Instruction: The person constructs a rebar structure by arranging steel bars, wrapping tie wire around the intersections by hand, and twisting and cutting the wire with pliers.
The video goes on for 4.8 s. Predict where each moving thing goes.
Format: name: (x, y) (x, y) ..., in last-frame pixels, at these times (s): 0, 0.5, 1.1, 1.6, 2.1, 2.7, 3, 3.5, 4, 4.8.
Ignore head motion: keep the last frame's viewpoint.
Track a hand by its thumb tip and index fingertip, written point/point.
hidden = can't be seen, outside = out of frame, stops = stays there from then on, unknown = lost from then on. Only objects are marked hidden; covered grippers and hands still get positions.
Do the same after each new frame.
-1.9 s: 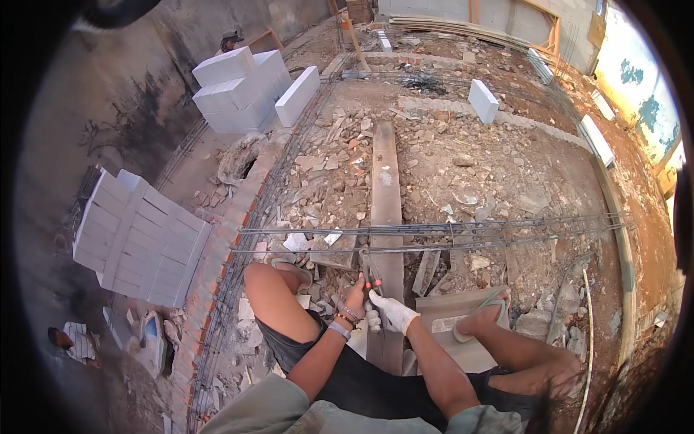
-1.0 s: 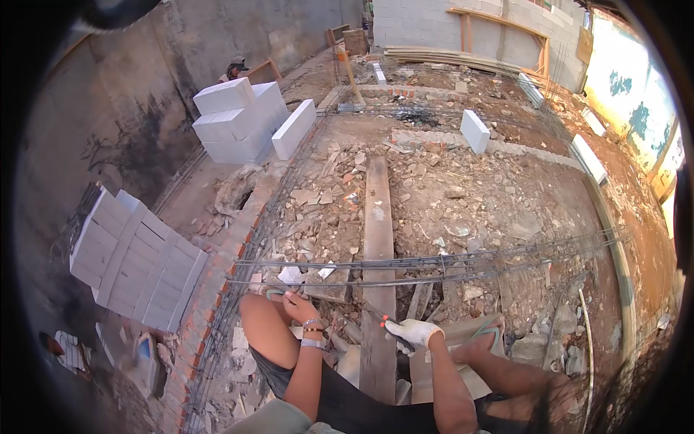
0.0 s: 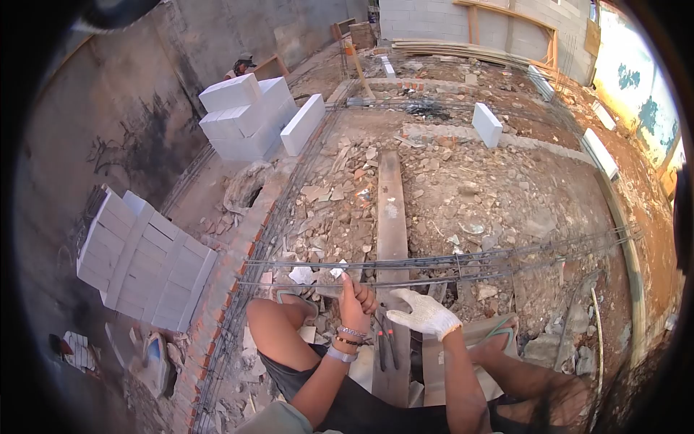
thin piece of tie wire: (354, 282) (371, 272) (349, 283) (351, 286) (396, 301) (400, 299) (408, 290) (411, 283) (412, 283) (417, 284)
left hand: (341, 275)/(353, 297) (327, 239)/(348, 248) (332, 242)/(342, 253) (335, 252)/(348, 259) (379, 294)/(378, 279) (387, 286)/(387, 281) (401, 283)/(393, 277) (412, 278)/(408, 279) (412, 279)/(411, 275) (406, 293)/(418, 281)
right hand: (391, 317)/(397, 298) (381, 293)/(381, 294) (362, 311)/(357, 298) (361, 309)/(357, 300) (419, 314)/(412, 312) (417, 316)/(414, 314) (412, 303)/(411, 297) (410, 296)/(409, 289) (413, 293)/(413, 287) (415, 290)/(413, 286)

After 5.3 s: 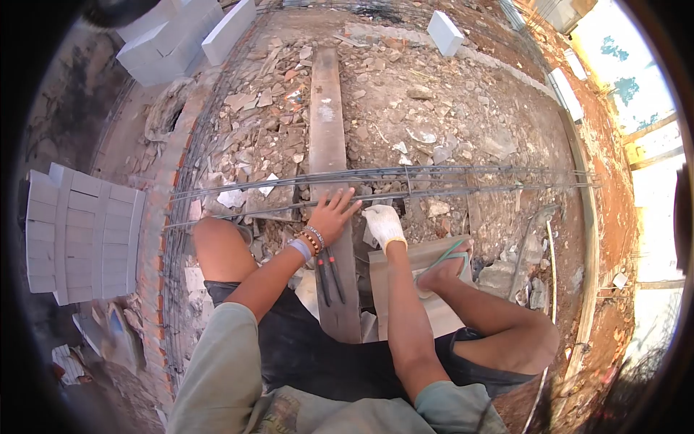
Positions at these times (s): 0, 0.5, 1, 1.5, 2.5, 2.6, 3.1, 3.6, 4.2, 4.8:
left hand: (341, 221)/(361, 200) (358, 212)/(357, 204) (368, 199)/(359, 202) (368, 196)/(358, 201) (359, 190)/(353, 198) (351, 190)/(346, 198) (335, 217)/(347, 220) (363, 234)/(354, 231) (381, 234)/(386, 231) (385, 265)/(389, 267)
right hand: (366, 212)/(367, 213) (359, 218)/(355, 222) (355, 208)/(350, 208) (357, 206)/(354, 208) (363, 202)/(356, 206) (363, 202)/(358, 205) (354, 202)/(354, 208) (355, 205)/(364, 208) (356, 217)/(362, 215) (313, 272)/(332, 256)

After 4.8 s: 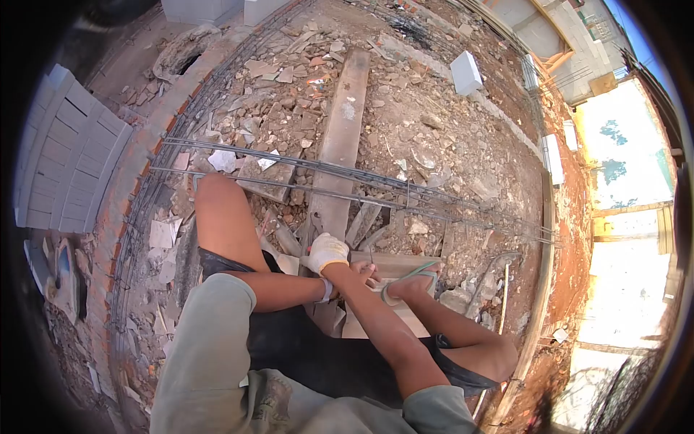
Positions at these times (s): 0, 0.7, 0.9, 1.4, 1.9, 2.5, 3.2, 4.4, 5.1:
pliers with black and orange handles: (322, 241) (379, 227) (378, 247) (363, 239) (369, 236) (367, 237) (367, 232) (385, 228) (392, 224)
left hand: (373, 265)/(374, 269) (360, 268)/(359, 272) (354, 266)/(350, 266) (349, 265)/(346, 273) (351, 266)/(349, 268) (360, 251)/(350, 277) (375, 211)/(364, 230) (387, 209)/(386, 219) (390, 210)/(394, 219)
right hand: (304, 257)/(324, 246) (379, 236)/(383, 229) (379, 254)/(375, 245) (365, 254)/(360, 241) (367, 248)/(364, 236) (355, 234)/(359, 244) (347, 247)/(366, 242) (385, 245)/(400, 239) (398, 233)/(405, 224)

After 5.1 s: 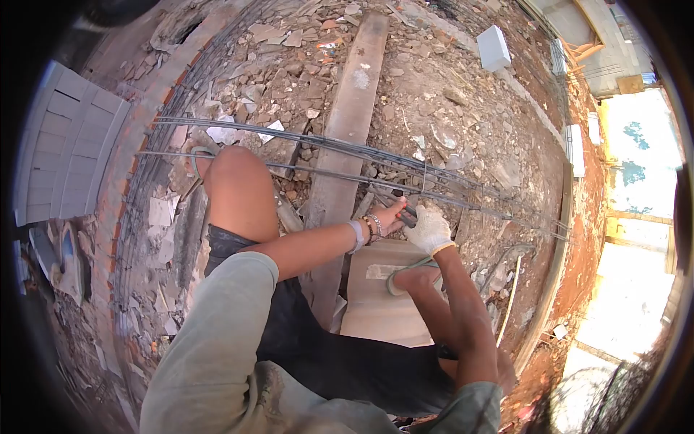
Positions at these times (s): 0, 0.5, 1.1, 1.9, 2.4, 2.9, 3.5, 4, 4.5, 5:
pliers with black and orange handles: (403, 213) (394, 219) (384, 223) (391, 226) (385, 229) (376, 227) (373, 225) (371, 231) (374, 221) (386, 241)
left hand: (402, 197)/(407, 206) (392, 198)/(392, 212) (394, 200)/(389, 214) (401, 195)/(397, 216) (398, 198)/(386, 216) (394, 206)/(378, 211) (386, 203)/(383, 214) (389, 206)/(371, 218) (384, 198)/(372, 217) (403, 220)/(388, 230)
right hand: (410, 225)/(419, 214) (384, 243)/(400, 230) (376, 247)/(381, 249) (384, 238)/(393, 234) (373, 247)/(389, 238) (388, 229)/(367, 240) (359, 248)/(360, 248) (351, 246)/(357, 244) (359, 242)/(367, 240) (369, 259)/(366, 263)

